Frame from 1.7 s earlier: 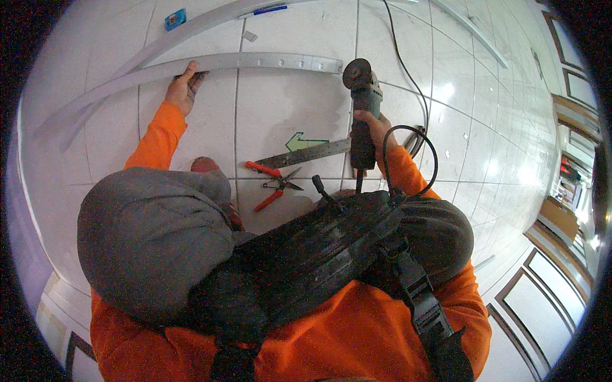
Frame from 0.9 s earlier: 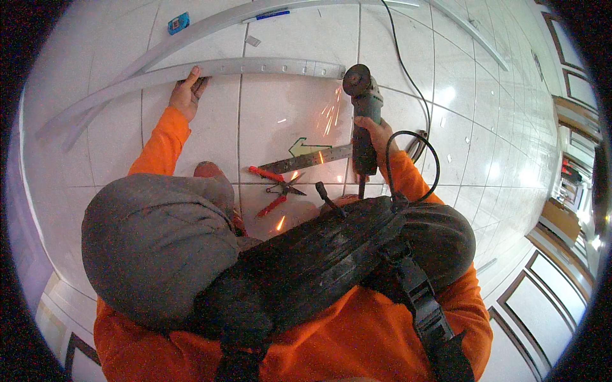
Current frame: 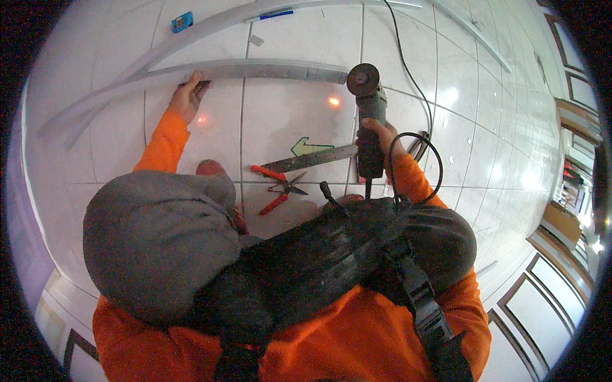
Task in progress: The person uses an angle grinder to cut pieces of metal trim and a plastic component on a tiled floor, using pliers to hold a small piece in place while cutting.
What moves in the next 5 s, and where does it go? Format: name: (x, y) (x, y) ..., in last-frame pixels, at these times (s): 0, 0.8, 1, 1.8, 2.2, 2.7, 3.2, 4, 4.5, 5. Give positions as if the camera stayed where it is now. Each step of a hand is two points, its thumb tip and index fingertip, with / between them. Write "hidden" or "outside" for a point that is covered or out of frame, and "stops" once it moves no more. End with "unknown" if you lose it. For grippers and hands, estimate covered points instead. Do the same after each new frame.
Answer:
corded angle grinder: (370, 113) (380, 109) (377, 106) (337, 102) (306, 98) (298, 105) (282, 107) (279, 104) (320, 94) (381, 125)
silver metal channel with dimples: (201, 71) (190, 79) (186, 80) (142, 101) (164, 92) (157, 105) (160, 105) (158, 105) (166, 93) (211, 63)
left hand: (197, 74)/(199, 73) (182, 76)/(185, 78) (173, 74)/(181, 76) (111, 94)/(121, 91) (140, 90)/(149, 87) (129, 91)/(141, 95) (131, 92)/(143, 101) (131, 91)/(147, 96) (139, 84)/(154, 78) (207, 58)/(214, 57)
right hand: (366, 121)/(364, 125) (376, 133)/(392, 115) (371, 131)/(388, 112) (345, 125)/(334, 96) (318, 120)/(306, 98) (309, 128)/(295, 97) (296, 124)/(280, 100) (295, 122)/(278, 98) (332, 123)/(319, 92) (371, 142)/(382, 122)

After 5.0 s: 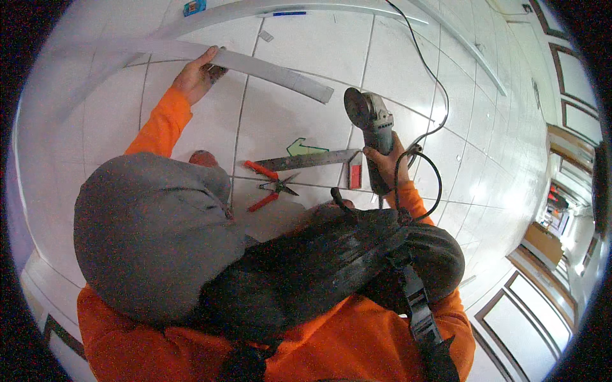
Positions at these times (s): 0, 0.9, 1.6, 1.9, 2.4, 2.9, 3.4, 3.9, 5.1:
corded angle grinder: (376, 134) (368, 136) (368, 135) (377, 136) (318, 100) (290, 98) (286, 98) (281, 97) (369, 144)
silver metal channel with dimples: (215, 55) (218, 54) (217, 54) (187, 69) (161, 76) (162, 82) (161, 84) (160, 84) (219, 49)
left hand: (212, 49)/(219, 50) (222, 50)/(228, 51) (220, 52)/(228, 52) (169, 55)/(185, 52) (131, 59)/(144, 61) (133, 65)/(148, 69) (130, 65)/(146, 70) (132, 66)/(146, 71) (219, 43)/(224, 43)
right hand: (365, 149)/(376, 131) (355, 150)/(367, 138) (355, 150)/(366, 136) (369, 155)/(375, 130) (328, 125)/(315, 96) (302, 121)/(285, 90) (298, 120)/(282, 93) (293, 119)/(280, 93) (358, 155)/(368, 144)

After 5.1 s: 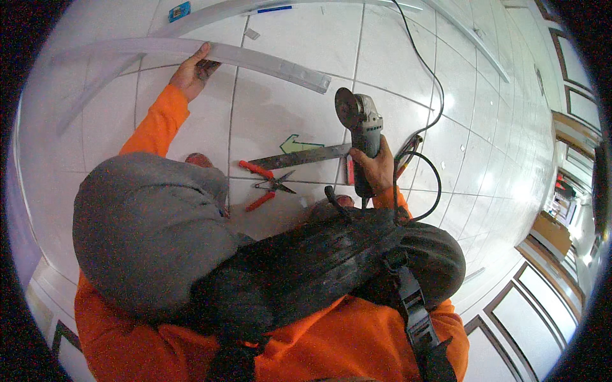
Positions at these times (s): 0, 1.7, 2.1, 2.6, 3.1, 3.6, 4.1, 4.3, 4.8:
corded angle grinder: (364, 138) (359, 128) (370, 132) (334, 102) (291, 102) (279, 107) (274, 107) stops
silver metal channel with dimples: (206, 51) (206, 50) (198, 60) (151, 79) (152, 89) stops
left hand: (205, 44)/(211, 44) (210, 46)/(216, 47) (192, 51)/(203, 51) (127, 74)/(141, 68) (119, 80)/(136, 78) (120, 81)/(138, 78) stops
right hand: (353, 150)/(364, 137) (345, 142)/(359, 131) (358, 149)/(369, 128) (341, 128)/(333, 98) (302, 125)/(288, 96) (294, 128)/(277, 100) (288, 130)/(277, 99) stops

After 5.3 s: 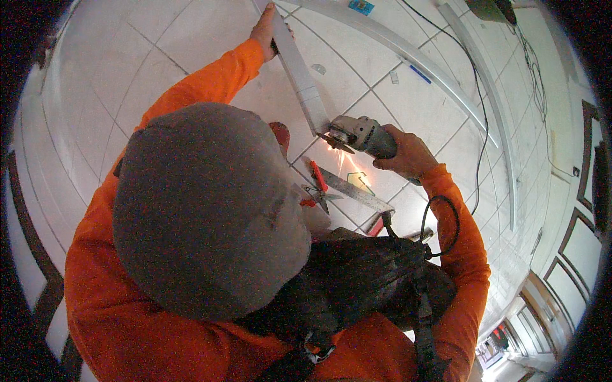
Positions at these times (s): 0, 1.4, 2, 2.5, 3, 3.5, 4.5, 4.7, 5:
corded angle grinder: (378, 140) hidden hidden hidden (430, 222) (419, 208) stops
silver metal channel with dimples: (283, 36) (351, 14) (334, 126) (339, 65) (343, 102) stops
left hand: (271, 6)/(283, 18) (370, 44)/(378, 28) (354, 144)/(371, 125) (343, 89)/(356, 69) (344, 121)/(355, 102) stops

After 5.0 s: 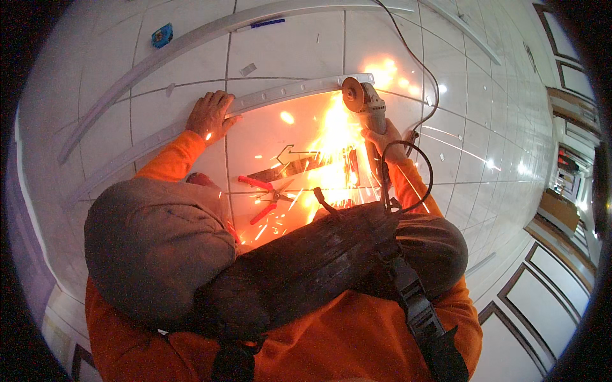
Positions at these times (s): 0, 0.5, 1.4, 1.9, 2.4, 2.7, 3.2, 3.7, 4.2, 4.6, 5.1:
corded angle grinder: (373, 117) (374, 118) (374, 113) (374, 114) (372, 112) (372, 109) (384, 112) (370, 118) stops
right hand: (363, 132)/(371, 123) (365, 130)/(371, 120) (363, 127)/(371, 117) (361, 124)/(370, 116) (361, 122)/(369, 113) (359, 122)/(369, 114) (372, 125)/(382, 116) (362, 134)/(371, 122) stops

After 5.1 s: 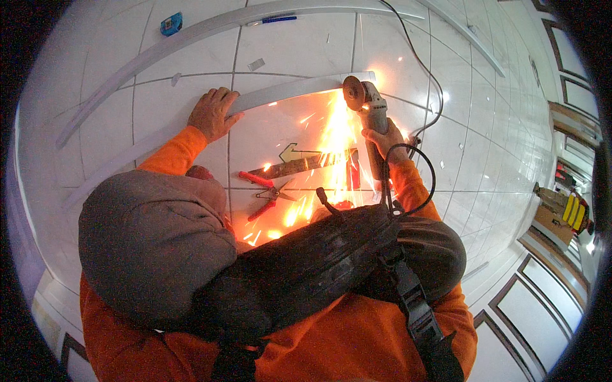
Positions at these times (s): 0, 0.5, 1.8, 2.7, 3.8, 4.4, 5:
corded angle grinder: (373, 118) (372, 113) (372, 106) (385, 111) (371, 124) (370, 120) (371, 115)
right hand: (364, 131)/(373, 122) (363, 127)/(372, 118) (361, 119)/(373, 113) (374, 125)/(382, 118) (362, 138)/(372, 128) (362, 134)/(369, 123) (359, 129)/(369, 120)

